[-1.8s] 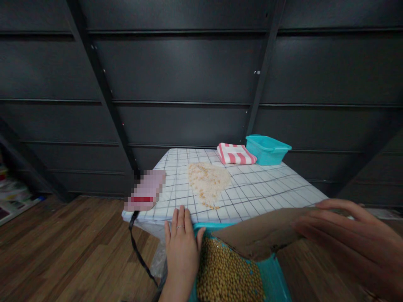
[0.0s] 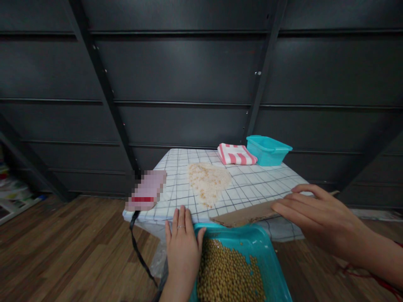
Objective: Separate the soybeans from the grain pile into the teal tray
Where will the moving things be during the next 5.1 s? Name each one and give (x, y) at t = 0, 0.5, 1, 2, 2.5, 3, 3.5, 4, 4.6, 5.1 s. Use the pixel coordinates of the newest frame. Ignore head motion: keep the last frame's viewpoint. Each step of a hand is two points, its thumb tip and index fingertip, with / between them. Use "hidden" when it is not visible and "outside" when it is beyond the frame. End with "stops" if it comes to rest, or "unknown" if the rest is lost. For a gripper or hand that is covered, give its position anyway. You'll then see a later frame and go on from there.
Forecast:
brown cardboard piece: (266, 210) (267, 200) (256, 193) (256, 203) (254, 200) (253, 201) (252, 205) (254, 208) (261, 212) (258, 198)
right hand: (298, 207)/(274, 213) (298, 197)/(273, 200) (275, 191)/(258, 191) (276, 202)/(262, 204) (273, 201)/(260, 202) (271, 199)/(258, 201) (272, 203)/(258, 207) (276, 206)/(263, 213) (291, 212)/(271, 216) (279, 196)/(262, 197)

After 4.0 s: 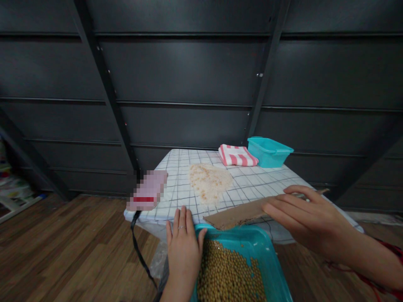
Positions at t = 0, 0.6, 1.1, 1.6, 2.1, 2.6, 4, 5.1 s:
brown cardboard piece: (258, 210) (265, 213) (261, 199) (259, 191) (264, 197) (270, 196) (276, 209) (235, 163)
right hand: (281, 207)/(267, 215) (296, 214)/(275, 217) (283, 198)/(265, 199) (282, 189)/(262, 188) (290, 193)/(267, 193) (295, 196)/(274, 196) (314, 212)/(288, 214) (246, 160)/(234, 157)

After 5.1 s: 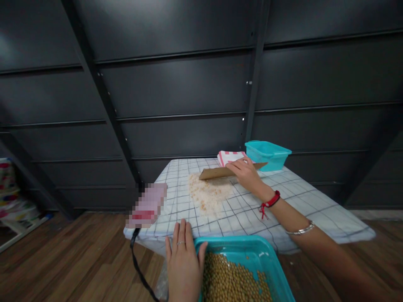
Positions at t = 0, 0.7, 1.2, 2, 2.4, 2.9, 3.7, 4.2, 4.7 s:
brown cardboard piece: (227, 172) (234, 174) (238, 175) (242, 175) (243, 173) (246, 180) (252, 187) (252, 193) (257, 195)
right hand: (237, 168)/(225, 167) (247, 170)/(233, 168) (251, 170)/(237, 169) (255, 169)/(240, 168) (256, 168)/(241, 166) (259, 171)/(245, 171) (269, 182)/(252, 182) (274, 183)/(257, 185) (280, 187)/(262, 187)

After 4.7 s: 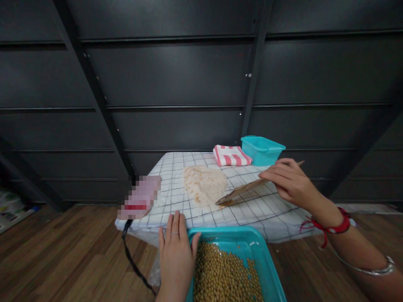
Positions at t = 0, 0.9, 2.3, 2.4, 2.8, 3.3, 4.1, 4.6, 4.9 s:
brown cardboard piece: (253, 186) (255, 190) (278, 199) (279, 199) (281, 203) (281, 212) (284, 206) (279, 207) (279, 201)
right hand: (276, 179)/(258, 179) (279, 182)/(260, 182) (304, 193)/(280, 193) (306, 195)/(281, 194) (310, 200)/(281, 199) (312, 207)/(283, 207) (313, 201)/(288, 199) (306, 203)/(280, 203) (305, 199)/(279, 198)

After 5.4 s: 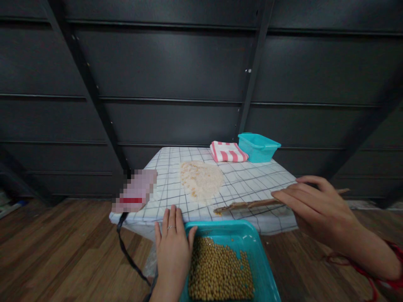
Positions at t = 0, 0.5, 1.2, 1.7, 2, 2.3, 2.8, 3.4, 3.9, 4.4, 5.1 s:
brown cardboard piece: (271, 202) (268, 206) (267, 208) (275, 207) (271, 204) (272, 205) (274, 205) (266, 201) (257, 195) (248, 195) (228, 174)
right hand: (298, 197)/(274, 199) (294, 198)/(273, 202) (291, 204)/(271, 208) (302, 201)/(280, 208) (299, 196)/(275, 198) (298, 196)/(276, 200) (304, 199)/(281, 204) (293, 194)/(272, 197) (277, 192)/(258, 193) (266, 196)/(249, 197) (239, 172)/(225, 172)

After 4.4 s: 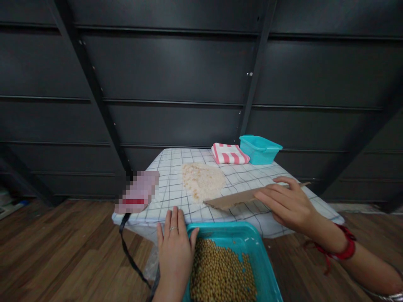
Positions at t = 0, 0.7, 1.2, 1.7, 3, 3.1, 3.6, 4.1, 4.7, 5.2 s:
brown cardboard piece: (252, 195) (232, 174) (223, 178) (213, 180) (233, 186) (234, 187) (242, 188) (246, 190) (246, 188) (250, 192)
right hand: (270, 197)/(254, 197) (243, 172)/(228, 173) (225, 176)/(218, 178) (221, 173)/(212, 177) (252, 179)/(235, 182) (253, 181)/(236, 183) (266, 181)/(249, 184) (268, 185)/(250, 187) (267, 182)/(247, 184) (273, 185)/(255, 188)

